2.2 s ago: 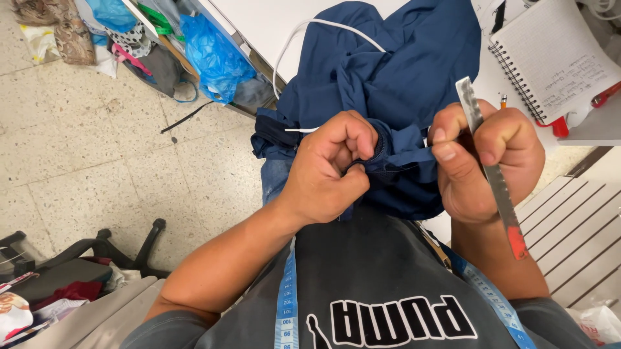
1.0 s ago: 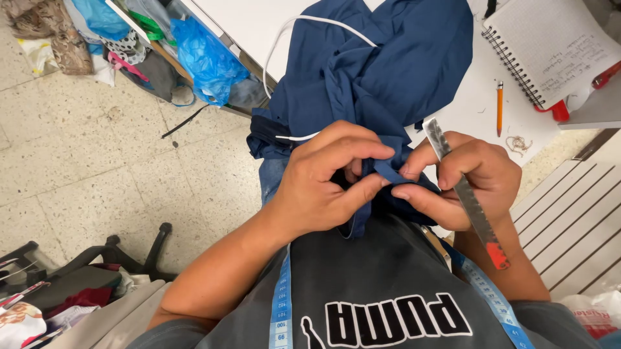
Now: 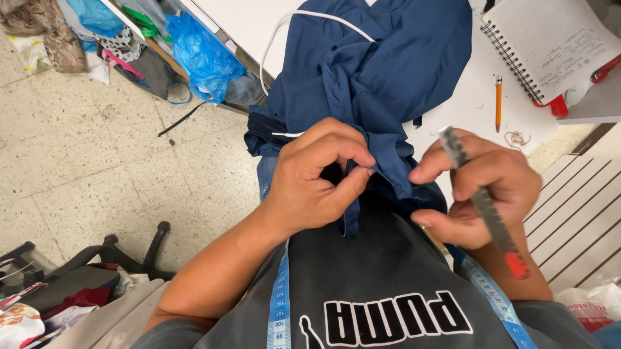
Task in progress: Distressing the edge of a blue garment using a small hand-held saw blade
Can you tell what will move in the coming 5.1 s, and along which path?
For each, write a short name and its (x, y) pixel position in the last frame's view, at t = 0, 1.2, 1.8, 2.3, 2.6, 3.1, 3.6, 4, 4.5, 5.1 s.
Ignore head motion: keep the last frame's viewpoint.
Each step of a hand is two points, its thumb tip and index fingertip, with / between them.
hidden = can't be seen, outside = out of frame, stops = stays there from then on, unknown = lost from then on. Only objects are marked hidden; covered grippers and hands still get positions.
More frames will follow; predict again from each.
small saw blade with red end: (483, 202) (469, 208) (497, 240) (430, 203) (416, 216) (488, 217) (504, 225) (461, 202) (497, 250) (417, 191)
left hand: (368, 162)/(370, 163) (351, 157)/(354, 167) (345, 162)/(345, 165) (355, 158)/(347, 146) (352, 162)/(356, 155) (343, 153)/(350, 146) (339, 155)/(353, 155) (340, 143)/(343, 138) (330, 112)/(335, 108) (328, 130)/(342, 125)
right hand: (418, 213)/(460, 194) (400, 193)/(442, 202) (463, 274)/(494, 254) (366, 199)/(418, 202) (369, 177)/(402, 204) (422, 220)/(474, 222) (429, 214)/(478, 226) (399, 187)/(440, 199) (432, 270)/(480, 254) (359, 170)/(398, 171)

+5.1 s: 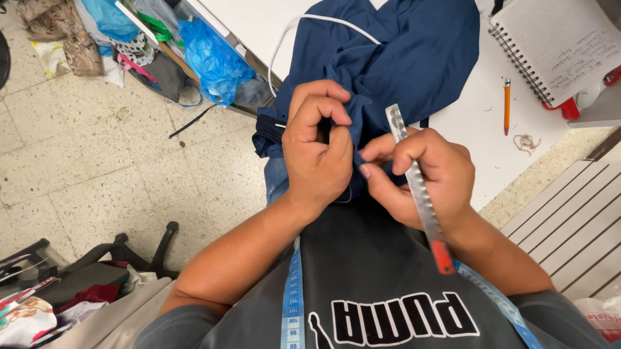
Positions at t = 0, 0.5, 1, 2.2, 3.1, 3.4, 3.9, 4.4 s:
blue garment with white drawstring: (378, 85) (376, 87) (374, 85) (382, 82) (444, 55) (431, 56) (410, 71) (385, 72)
small saw blade with red end: (419, 189) (444, 179) (459, 176) (517, 168) (528, 155) (511, 159) (489, 153) (484, 134)
left hand: (333, 128)/(346, 123) (370, 162)/(366, 153) (372, 161)/(369, 164) (346, 149)/(353, 121) (366, 118)/(351, 131) (399, 125)/(380, 138) (364, 133)/(355, 141) (363, 145)/(341, 162)
right hand: (363, 168)/(401, 169) (381, 161)/(425, 162) (423, 142)/(456, 160) (457, 150)/(487, 148) (480, 102)/(513, 121) (467, 110)/(498, 123) (450, 108)/(474, 119) (428, 87)/(463, 109)

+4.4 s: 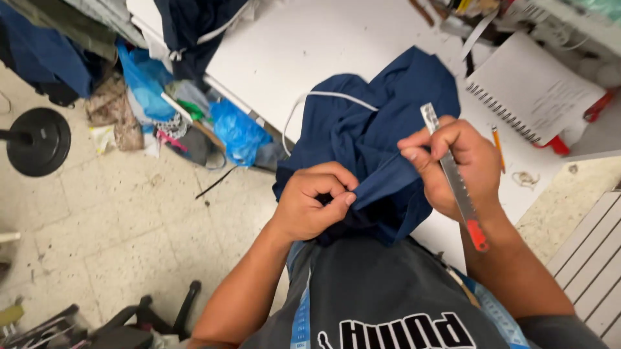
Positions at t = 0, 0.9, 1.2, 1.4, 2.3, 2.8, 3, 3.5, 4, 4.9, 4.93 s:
blue garment with white drawstring: (367, 138) (356, 140) (353, 140) (355, 139) (359, 140) (357, 142) (357, 142) (359, 141) stops
small saw blade with red end: (454, 177) (436, 251) (429, 234) (419, 235) (431, 247) (448, 247) (440, 251) (426, 249) (427, 255) (434, 257) (432, 257)
left hand: (357, 194)/(341, 209) (368, 200)/(366, 217) (377, 213)/(374, 225) (376, 220)/(375, 230) (372, 239)/(349, 246) (357, 253)/(331, 246) (355, 254)/(332, 246) (358, 265)/(339, 260) (351, 277)/(333, 270) (342, 280)/(334, 278) (341, 280)/(334, 278)
right hand: (403, 145)/(433, 160) (407, 236)/(433, 231) (418, 235)/(436, 235) (406, 236)/(425, 241) (424, 249)/(437, 249) (439, 252)/(464, 257) (418, 249)/(442, 252) (415, 245)/(433, 251) (412, 254)/(431, 258) (424, 257)/(439, 265) (421, 257)/(437, 265)

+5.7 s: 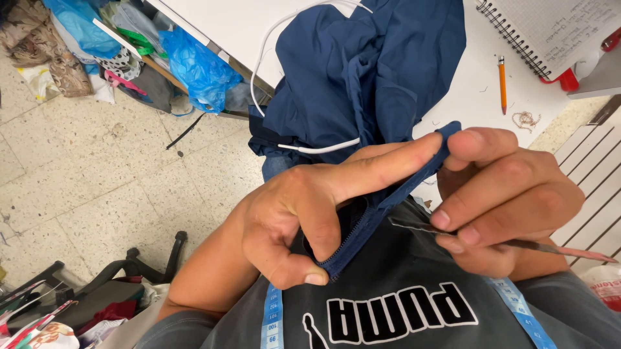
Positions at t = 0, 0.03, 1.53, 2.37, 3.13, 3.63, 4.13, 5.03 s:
small saw blade with red end: (500, 242) (495, 240) (419, 168) (461, 112) (441, 218) (439, 218) (432, 214) (449, 209)
left hand: (323, 275)/(319, 269) (323, 274)/(321, 268) (356, 201)/(360, 185) (340, 188)/(339, 197) (368, 173)/(372, 187) (365, 191)/(361, 204) (365, 191)/(357, 206) (337, 218)/(318, 221)
right hand: (450, 232)/(467, 238) (447, 231)/(464, 236) (365, 174)/(403, 174) (391, 120)/(446, 121) (406, 203)/(427, 201) (418, 208)/(431, 210) (401, 198)/(420, 200) (420, 196)/(433, 204)

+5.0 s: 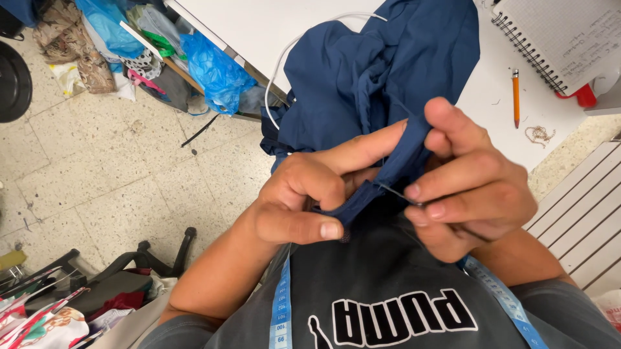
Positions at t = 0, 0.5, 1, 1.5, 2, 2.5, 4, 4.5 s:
blue garment with white drawstring: (374, 89) (373, 87) (377, 96) (369, 94) (371, 93) (361, 102) (357, 90) (357, 91)
small saw blade with red end: (448, 221) (437, 225) (506, 161) (427, 202) (427, 217) (460, 125) (411, 215) (407, 213)
left hand: (336, 224)/(319, 226) (323, 233)/(317, 234) (332, 224)/(317, 217) (314, 232)/(307, 211) (332, 170)/(326, 169) (324, 185)/(316, 195) (350, 166)/(340, 186) (348, 174)/(334, 193)
right hand: (420, 207)/(432, 216) (397, 203)/(412, 209) (435, 191)/(474, 131) (372, 189)/(406, 197) (365, 208)/(401, 214) (390, 128)/(433, 120) (385, 193)/(405, 186) (379, 192)/(392, 195)

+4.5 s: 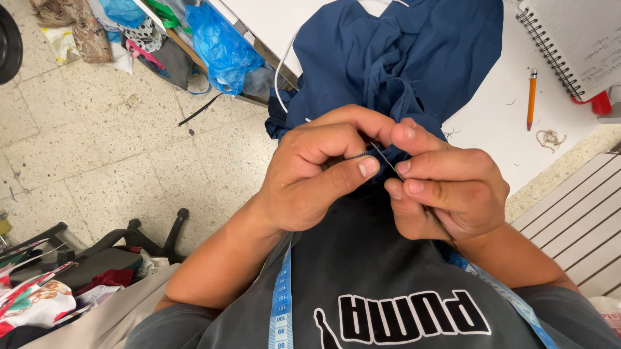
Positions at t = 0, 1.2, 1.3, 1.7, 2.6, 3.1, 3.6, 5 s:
blue garment with white drawstring: (388, 73) (385, 84) (387, 84) (388, 80) (385, 74) (386, 80) (390, 85) (372, 76)
small saw blade with red end: (427, 207) (436, 212) (437, 212) (447, 212) (445, 147) (448, 192) (469, 174) (439, 196)
left hand: (373, 161)/(355, 181) (356, 191)/(334, 203) (352, 195)/(328, 205) (342, 208)/(324, 208) (325, 193)/(305, 194) (373, 174)/(365, 170) (357, 174)/(338, 188) (366, 176)/(352, 191)
right hand: (398, 183)/(413, 187) (400, 196)/(416, 196) (406, 193)/(422, 197) (423, 203)/(436, 202) (375, 165)/(422, 133) (380, 194)/(420, 197) (394, 166)/(430, 175) (428, 196)/(449, 197)

